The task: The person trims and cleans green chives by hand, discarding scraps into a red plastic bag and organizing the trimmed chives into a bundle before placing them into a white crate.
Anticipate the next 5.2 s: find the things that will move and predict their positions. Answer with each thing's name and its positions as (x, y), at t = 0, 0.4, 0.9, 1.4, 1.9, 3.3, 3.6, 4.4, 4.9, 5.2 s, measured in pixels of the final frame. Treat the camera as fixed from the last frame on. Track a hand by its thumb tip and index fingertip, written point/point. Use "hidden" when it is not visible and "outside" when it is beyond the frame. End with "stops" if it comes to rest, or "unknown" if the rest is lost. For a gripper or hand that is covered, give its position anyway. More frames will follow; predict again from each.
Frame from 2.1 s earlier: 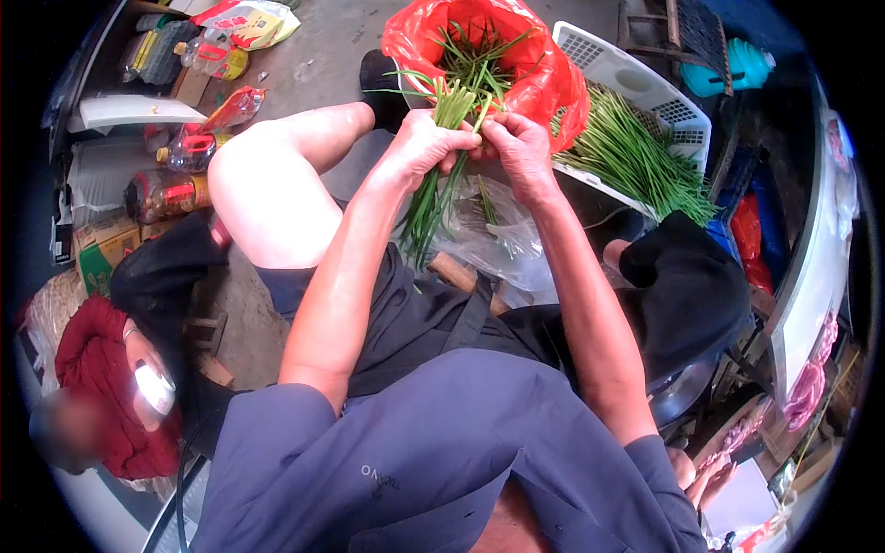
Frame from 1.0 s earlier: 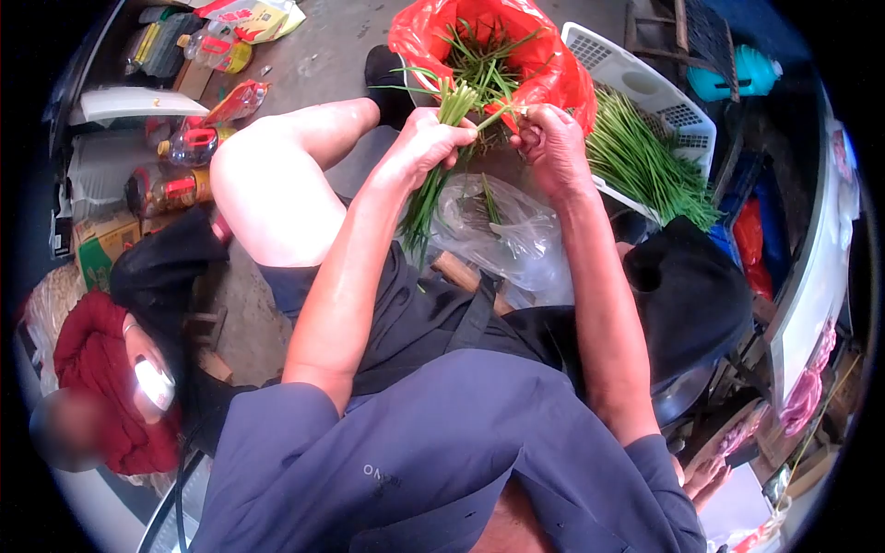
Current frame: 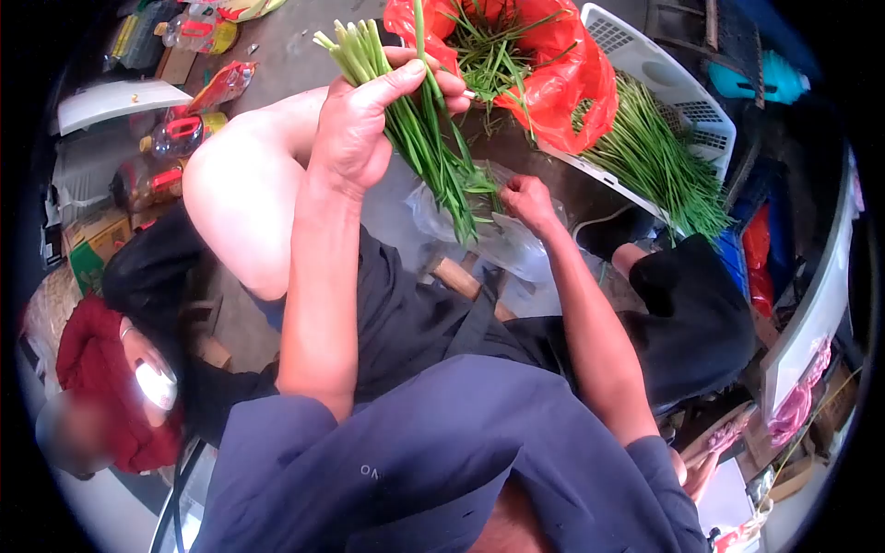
bunch of green chives: (412, 127) (411, 97) (419, 107) (435, 160) (466, 184) stops
left hand: (413, 65)/(429, 55) (420, 54)/(432, 59) (439, 61)/(443, 66) (484, 143)/(479, 140) (515, 170)/(512, 169) (513, 168)/(512, 169) (515, 167)/(512, 170) (521, 165)/(516, 168) (510, 158)/(513, 163) (511, 154)/(509, 157)
right hand: (496, 193)/(505, 198) (486, 187)/(496, 186) (496, 182)/(498, 182) (508, 166)/(508, 171) (543, 147)/(533, 145) (523, 140)/(509, 156) (534, 137)/(522, 156) (528, 135)/(519, 151) (544, 127)/(529, 140) (517, 134)/(505, 148)

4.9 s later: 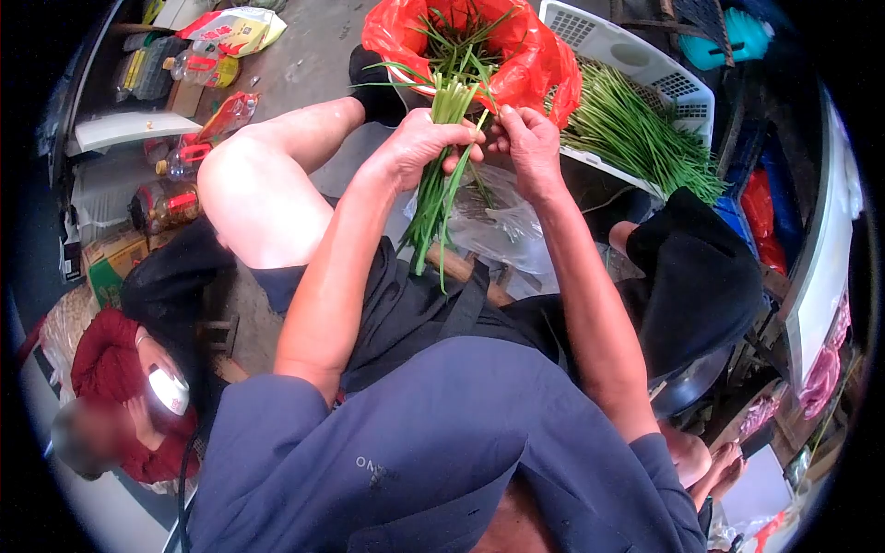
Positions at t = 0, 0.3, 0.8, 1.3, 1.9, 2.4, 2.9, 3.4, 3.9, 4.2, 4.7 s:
bunch of green chives: (438, 166) (437, 163) (427, 152) (410, 116) (388, 117) (419, 156) (445, 176) (439, 169) (419, 158) (408, 156) (415, 140)
single green chive stalk: (460, 169) (457, 169) (448, 146) hidden hidden hidden hidden hidden hidden hidden hidden
single green chive stalk: hidden hidden hidden hidden (482, 191) (477, 184) (478, 180) (465, 174) (445, 142) (436, 142) (440, 133)
left hand: (474, 133)/(479, 139) (475, 131)/(476, 136) (458, 113)/(460, 121) (436, 90)/(438, 96) (417, 85)/(412, 84) (464, 132)/(461, 131) (486, 153)/(485, 148) (479, 143)/(474, 141) (450, 135)/(450, 134) (443, 123)/(441, 121) (435, 97)/(444, 96)
right hand: (505, 105)/(495, 121) (480, 114)/(472, 130) (488, 160)/(493, 175) (483, 177)/(485, 181) (476, 158)/(479, 164) (490, 126)/(483, 133) (516, 122)/(503, 128) (493, 136)/(489, 147) (497, 107)/(496, 116) (490, 75)/(486, 80) (494, 63)/(500, 82)

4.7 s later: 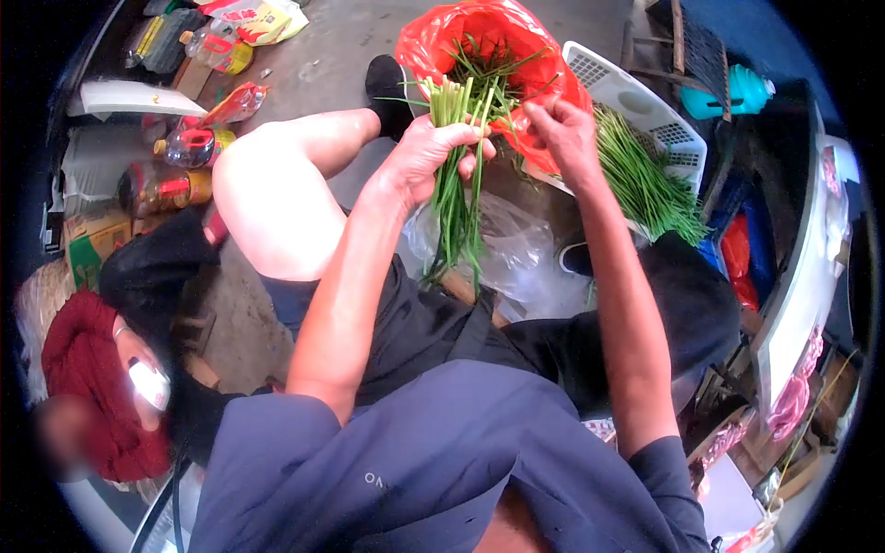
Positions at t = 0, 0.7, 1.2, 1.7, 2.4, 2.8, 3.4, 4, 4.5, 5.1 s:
bunch of green chives: (454, 169) (483, 186) (513, 201) (602, 203) (644, 176) (631, 174) hidden hidden hidden hidden
clear plastic bag: (498, 252) (498, 252) (498, 252) (498, 252) (498, 252) (509, 221) (541, 247) (538, 228) (542, 221) (545, 216)
left hand: (480, 131)/(486, 131) (507, 136)/(508, 145) (539, 143)/(535, 155) (632, 171)/(620, 146) (458, 203)/(444, 181) (464, 157)/(457, 146) (519, 192)/(515, 180) (514, 184)/(509, 176) (515, 176)/(509, 165) (522, 169)/(516, 157)
right hand: (530, 105)/(530, 122) (525, 175)/(513, 167) (507, 193)/(514, 169) (579, 201)/(569, 180) (645, 176)/(648, 167) (630, 185)/(641, 183) (587, 193)/(592, 187) (540, 158)/(537, 152) (531, 157)/(526, 160) (521, 161)/(521, 161)

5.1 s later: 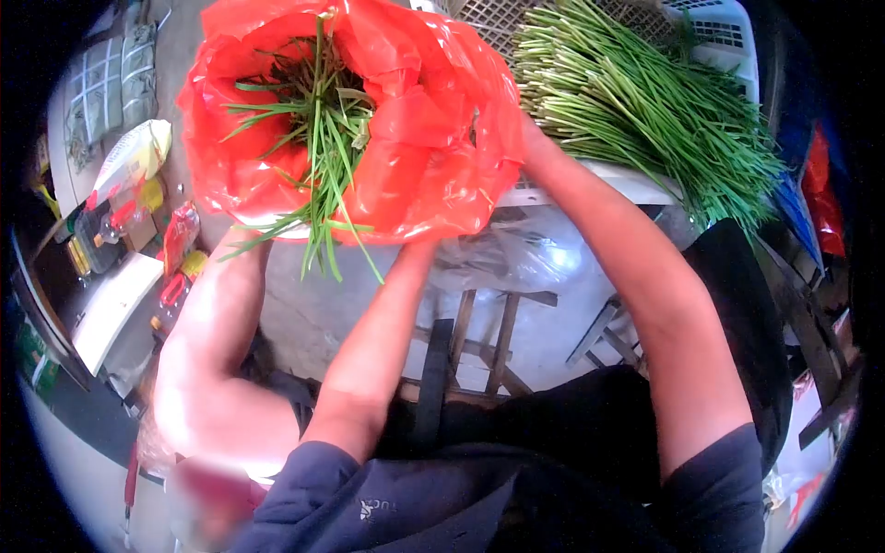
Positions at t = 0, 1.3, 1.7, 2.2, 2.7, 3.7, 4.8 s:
clear plastic bag: (509, 249) (498, 369) (328, 466) (296, 223) (302, 175) (310, 144) (285, 408)
left hand: (464, 163)/(452, 145) (432, 270)/(445, 271) (100, 389)/(104, 368) (252, 47)/(241, 56) (360, 108)/(367, 91) (347, 72)/(354, 62) (186, 437)/(193, 415)
right hand: (466, 138)/(470, 134) (429, 361)/(424, 324) (505, 362)/(511, 331) (445, 328)/(442, 308) (428, 316)/(430, 297) (425, 323)/(425, 303) (454, 352)/(446, 335)

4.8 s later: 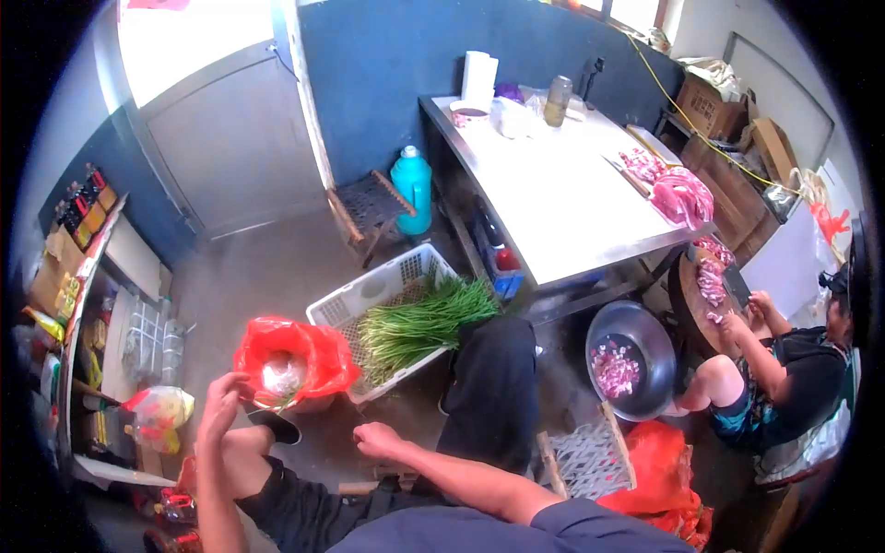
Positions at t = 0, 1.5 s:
left hand: (237, 390)/(248, 380) (257, 354)/(300, 341)
right hand: (363, 445)/(358, 441) (324, 392)/(322, 371)

